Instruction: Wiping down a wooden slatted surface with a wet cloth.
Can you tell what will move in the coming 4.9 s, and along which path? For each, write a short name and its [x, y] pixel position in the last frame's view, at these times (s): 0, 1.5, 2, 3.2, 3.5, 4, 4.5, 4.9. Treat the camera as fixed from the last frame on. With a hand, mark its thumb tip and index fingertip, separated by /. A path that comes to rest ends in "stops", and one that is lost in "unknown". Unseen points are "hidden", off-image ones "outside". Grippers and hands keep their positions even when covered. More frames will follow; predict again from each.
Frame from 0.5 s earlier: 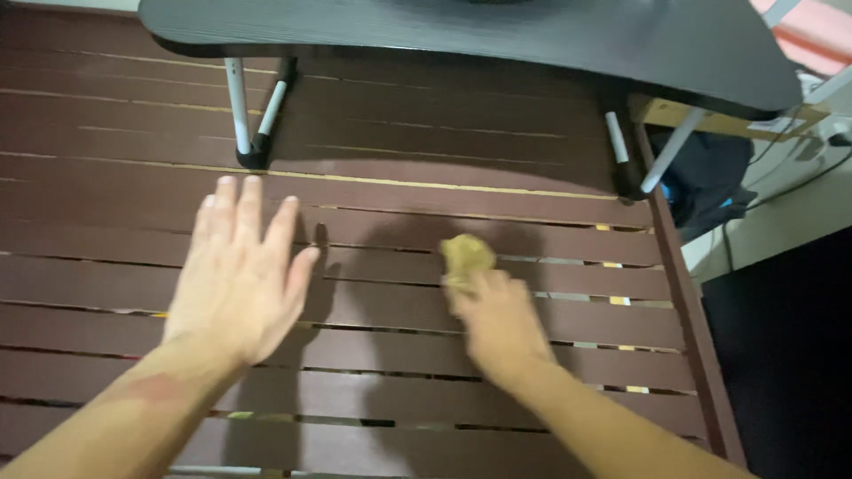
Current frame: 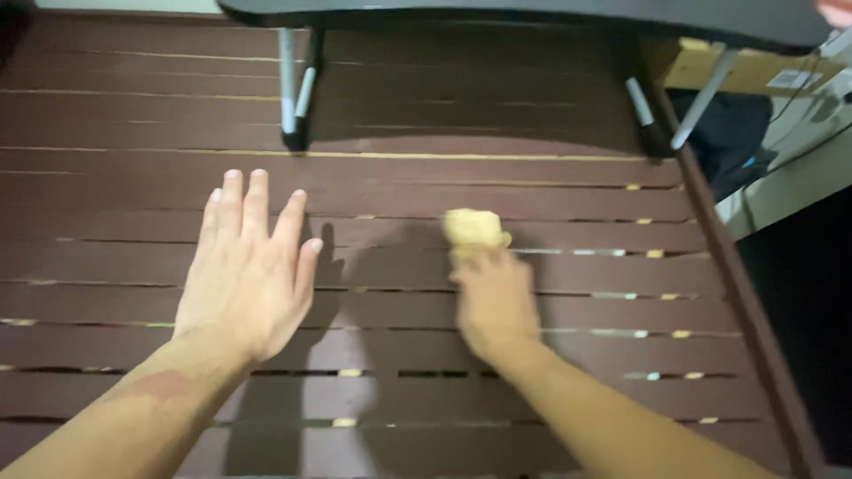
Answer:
yellow cleaning cloth: [475, 233] [579, 279] [557, 275] [601, 268] [637, 254] [453, 233] [692, 221] [577, 202]
left hand: [313, 244]/[294, 189] [430, 252]/[413, 188] [385, 253]/[364, 184] [388, 227]/[361, 159] [414, 221]/[385, 155] [400, 211]/[368, 153] [477, 193]/[448, 138] [498, 188]/[469, 138]
right hand: [468, 288]/[460, 274] [546, 330]/[529, 282] [542, 341]/[521, 295] [603, 328]/[598, 293] [590, 281]/[585, 277] [456, 298]/[423, 261] [669, 271]/[661, 235] [542, 239]/[534, 220]

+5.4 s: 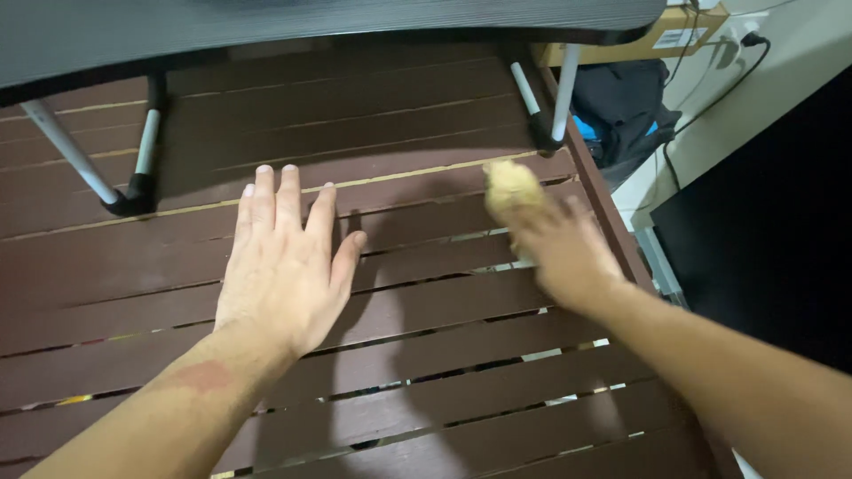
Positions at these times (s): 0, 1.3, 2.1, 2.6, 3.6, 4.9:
yellow cleaning cloth: [513, 192] [619, 350] [350, 364] [428, 328] [457, 275] [474, 224]
left hand: [359, 237]/[322, 182] [321, 335]/[287, 258] [122, 414]/[80, 330] [31, 436]/outside [129, 345]/[83, 274] [304, 247]/[265, 191]
right hand: [545, 263]/[498, 214] [590, 406]/[630, 373] [380, 420]/[376, 386] [395, 380]/[402, 357] [429, 311]/[459, 273] [421, 252]/[442, 242]

